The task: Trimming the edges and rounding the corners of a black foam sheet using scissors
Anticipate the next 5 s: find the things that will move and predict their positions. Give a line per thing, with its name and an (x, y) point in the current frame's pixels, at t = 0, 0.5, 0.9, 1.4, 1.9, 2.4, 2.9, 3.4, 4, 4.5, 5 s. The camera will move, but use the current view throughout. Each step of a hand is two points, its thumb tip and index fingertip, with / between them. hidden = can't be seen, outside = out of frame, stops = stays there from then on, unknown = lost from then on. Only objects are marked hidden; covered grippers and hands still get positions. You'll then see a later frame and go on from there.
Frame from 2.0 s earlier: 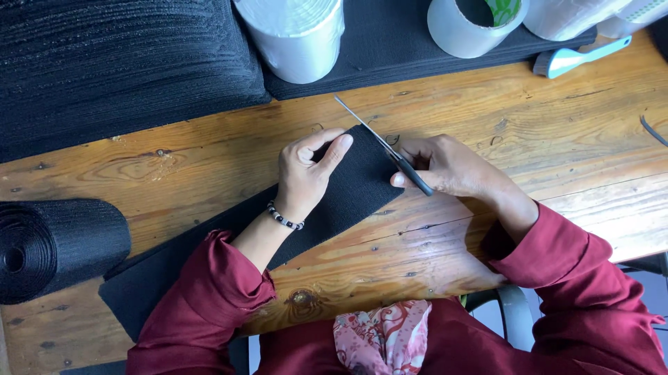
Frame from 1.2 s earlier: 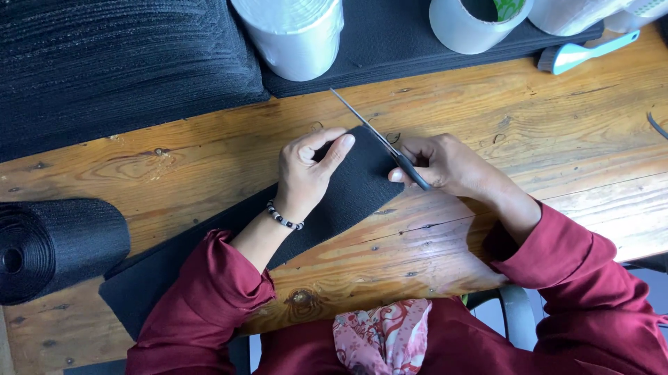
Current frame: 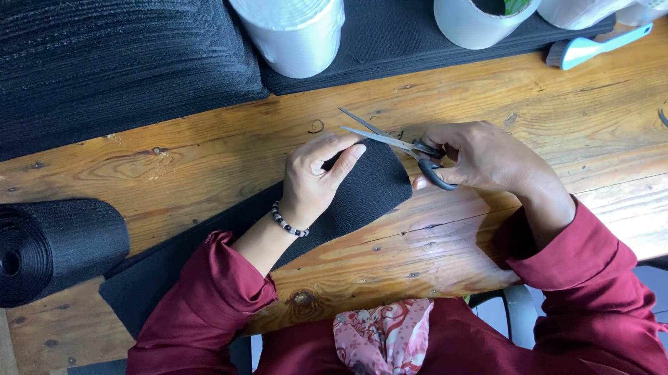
black-handled scissors: (403, 146) (405, 145) (406, 143) (409, 144) (408, 146) (412, 142) (408, 145) (407, 145) (409, 139) (420, 119) (415, 130)
right hand: (411, 186)/(433, 161) (416, 181)/(437, 156) (417, 176)/(438, 158) (417, 183)/(436, 156) (417, 183)/(437, 157) (426, 182)/(440, 156) (423, 184)/(440, 161) (423, 185)/(439, 161) (421, 171)/(436, 149) (400, 173)/(407, 170) (402, 172)/(405, 166)

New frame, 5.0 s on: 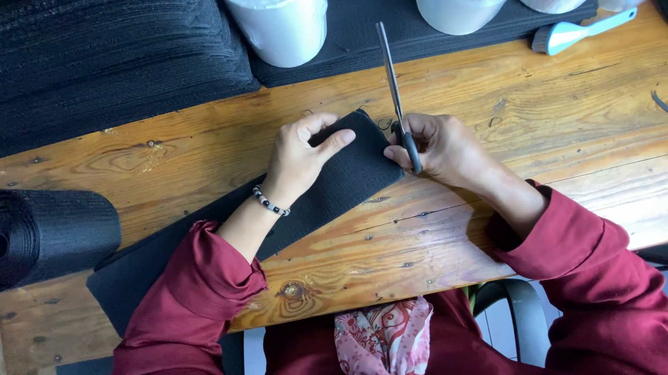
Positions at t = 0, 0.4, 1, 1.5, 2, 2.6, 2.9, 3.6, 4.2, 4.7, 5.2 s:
black-handled scissors: (400, 110) (402, 109) (422, 92) (410, 99) (415, 98) (418, 95) (416, 96) (396, 101) (407, 92) (433, 89) (427, 89)
black foam sheet with logo cutout: (248, 222) (251, 227) (254, 228) (259, 227) (259, 228) (259, 228) (259, 229) (253, 229) (247, 240) (242, 245) (240, 243)
left hand: (350, 131)/(340, 122) (349, 132)/(344, 124) (344, 132)/(340, 116) (341, 136)/(334, 133) (338, 138)/(330, 132) (337, 139)/(330, 134) (338, 138)/(331, 135) (340, 137)/(337, 128) (333, 135)/(330, 120) (320, 138)/(314, 127) (319, 139)/(313, 125)
right hand: (389, 154)/(393, 148) (390, 156)/(396, 150) (396, 148)/(398, 141) (392, 155)/(396, 154) (396, 152)/(397, 148) (398, 148)/(395, 140) (390, 150)/(391, 143) (382, 150)/(394, 148) (393, 143)/(400, 138) (405, 141)/(407, 129) (404, 144)/(404, 129)

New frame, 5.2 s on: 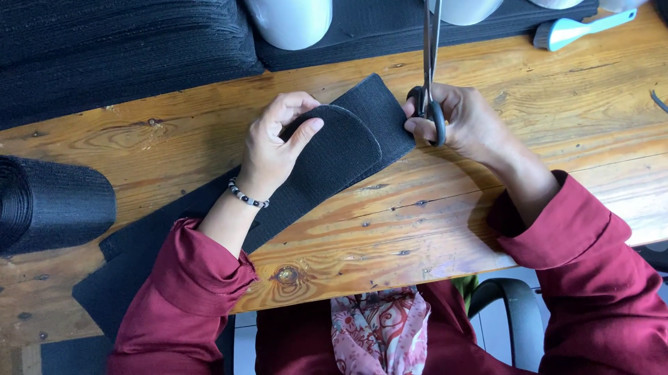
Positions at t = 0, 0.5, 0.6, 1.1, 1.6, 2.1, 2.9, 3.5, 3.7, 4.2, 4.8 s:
black-handled scissors: (429, 73) (415, 75) (411, 75) (467, 46) (429, 79) (434, 63) (417, 99) (426, 85) (430, 79) (430, 84) (433, 68)
black foam sheet with logo cutout: (236, 217) (237, 218) (238, 218) (231, 231) (242, 226) (256, 224) (263, 211) (264, 205) (263, 206) (263, 206) (274, 196)
plain black foam sheet: (229, 182) (230, 183) (229, 183) (290, 135) (245, 167) (254, 165) (248, 179) (249, 173) (248, 173) (250, 173) (241, 167)
left hand: (319, 117)/(314, 103) (329, 115)/(327, 104) (327, 113)/(322, 103) (315, 124)/(313, 116) (346, 116)/(346, 104) (353, 131)/(356, 121) (365, 107)/(363, 99) (361, 105)/(359, 92) (362, 105)/(359, 92) (363, 107)/(359, 95) (352, 121)/(348, 86)
right hand: (404, 128)/(405, 113) (401, 125)/(406, 116) (402, 126)/(407, 117) (443, 82)/(451, 76) (413, 121)/(417, 108) (421, 107)/(423, 99) (406, 138)/(415, 129) (405, 141)/(411, 137) (410, 140)/(415, 138) (410, 144)/(417, 136) (421, 120)/(426, 111)

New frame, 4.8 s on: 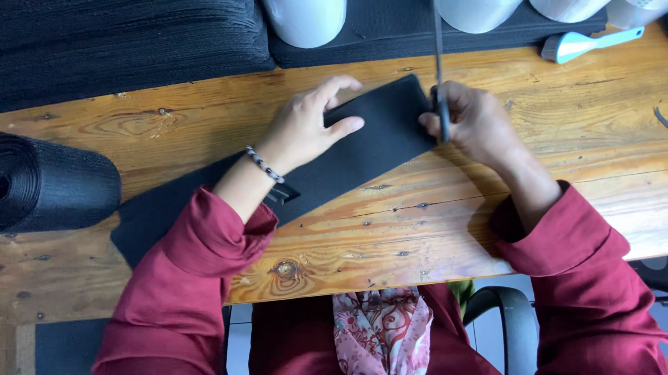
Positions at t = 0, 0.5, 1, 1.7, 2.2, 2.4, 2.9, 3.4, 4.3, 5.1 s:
black-handled scissors: (439, 73) (522, 49) (598, 40) (595, 57) stops
black foam sheet with logo cutout: (277, 190) (333, 134) (382, 111) (385, 101) stops
plain black foam sheet: (246, 158) (323, 96) (374, 70) (375, 60) (376, 62) (376, 62) (376, 64) hidden hidden hidden
left hand: (358, 119)/(355, 85) (289, 145)/(288, 107) (220, 147)/(221, 110) (213, 119)/(212, 128) (215, 122)/(212, 134) (211, 122)/(211, 133) (210, 121)/(212, 132) (215, 124)/(213, 138) (221, 127)/(218, 131) (220, 129)/(221, 137)
right hand: (425, 123)/(430, 114) (496, 79)/(514, 77) (557, 68)/(568, 68) (561, 69)/(575, 66) stops

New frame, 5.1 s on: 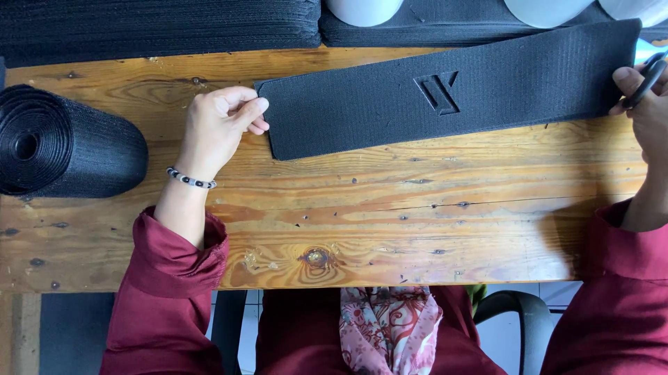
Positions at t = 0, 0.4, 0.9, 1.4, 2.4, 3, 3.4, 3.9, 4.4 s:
black-handled scissors: (657, 65) (655, 65) (643, 81) (640, 84) (640, 73) (614, 76) (612, 73) (616, 73) (620, 73)
black foam sheet with logo cutout: (437, 94) (435, 94) (428, 93) (424, 95) (411, 95) (383, 96) (386, 96) stops
left hand: (264, 103)/(264, 112) (260, 96)/(263, 113) (257, 85)/(259, 85) (252, 80)/(250, 89) (244, 81)/(240, 86) (212, 74)/(209, 82) (215, 75)/(211, 83) stops
right hand: (619, 68)/(630, 72) (615, 71)/(627, 73) (607, 84)/(618, 85) (600, 93)/(615, 93) (590, 95)/(607, 97) (555, 104)/(575, 101) (559, 102)/(581, 104) (563, 96)/(585, 100) (566, 99)/(582, 102)

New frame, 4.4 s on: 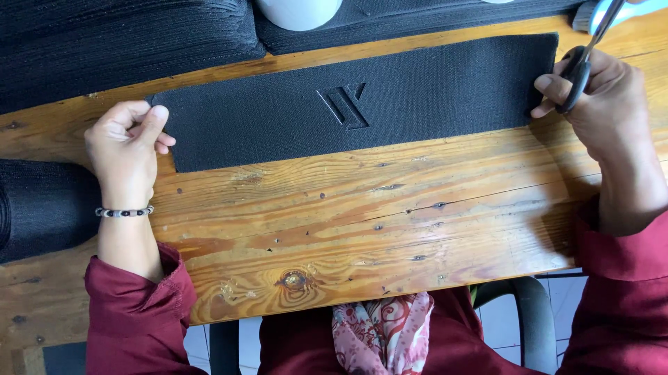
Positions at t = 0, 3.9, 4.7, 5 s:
black-handled scissors: (591, 47) hidden (574, 46) (533, 65)
black foam sheet with logo cutout: (343, 106) (387, 105) (334, 127) (313, 154)
left hand: (162, 108)/(157, 113) (207, 130)/(200, 135) (176, 138)/(146, 103) (409, 102)/(409, 64)

